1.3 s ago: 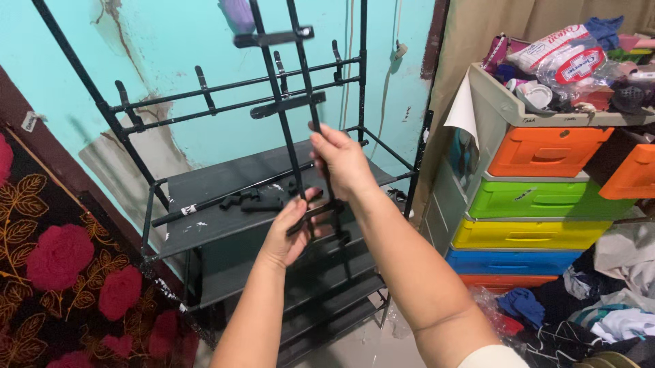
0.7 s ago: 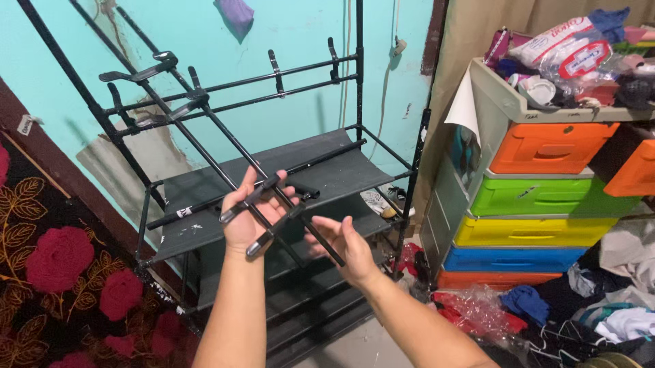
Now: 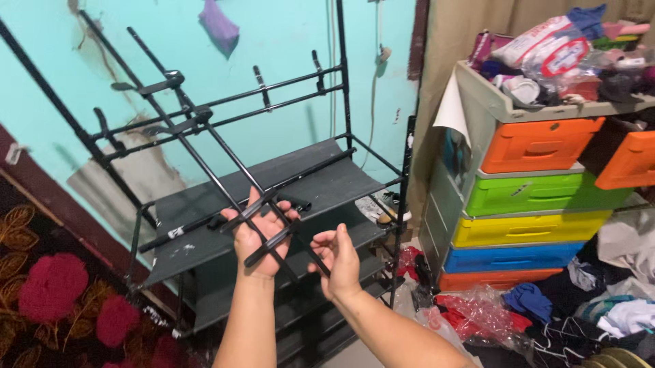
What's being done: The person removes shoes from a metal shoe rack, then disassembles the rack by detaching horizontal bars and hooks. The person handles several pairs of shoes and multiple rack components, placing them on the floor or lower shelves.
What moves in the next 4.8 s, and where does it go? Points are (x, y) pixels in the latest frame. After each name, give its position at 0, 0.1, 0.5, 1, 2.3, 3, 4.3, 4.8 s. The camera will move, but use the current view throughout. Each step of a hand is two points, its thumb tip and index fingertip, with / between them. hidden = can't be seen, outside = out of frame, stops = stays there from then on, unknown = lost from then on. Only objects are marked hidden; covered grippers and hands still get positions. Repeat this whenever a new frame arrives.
black double-bar rail with hooks: (210, 153) (210, 146) (223, 147) (219, 145) (241, 117) (248, 102) (286, 111) (306, 97)
left hand: (222, 207)/(261, 182) (221, 207)/(258, 180) (230, 204)/(263, 179) (226, 203)/(269, 185) (280, 204)/(271, 181) (281, 199)/(254, 181) (272, 196)/(268, 178) (279, 194)/(273, 173)
right hand: (346, 225)/(319, 235) (346, 225)/(318, 231) (345, 224)/(311, 229) (310, 233)/(303, 232) (280, 211)/(284, 178) (278, 190)/(279, 169) (290, 200)/(288, 194) (283, 198)/(272, 196)

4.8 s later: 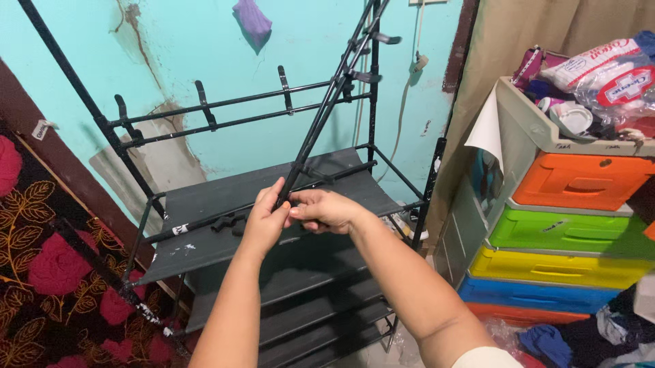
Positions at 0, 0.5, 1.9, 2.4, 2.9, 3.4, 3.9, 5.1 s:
black double-bar rail with hooks: (330, 102) (322, 90) (370, 107) (373, 115) (362, 128) (345, 119) (347, 116) (378, 134)
left hand: (287, 203)/(284, 179) (292, 201)/(287, 180) (266, 189)/(262, 190) (264, 189)/(261, 191) (255, 185)/(253, 199) (256, 185)/(248, 206) (259, 183)/(253, 208) (267, 178)/(267, 189)
right hand: (289, 211)/(279, 205) (294, 212)/(286, 212) (279, 200)/(275, 193) (276, 185)/(270, 193) (271, 198)/(264, 190) (266, 206)/(275, 199) (294, 168)/(287, 173) (274, 187)/(272, 176)

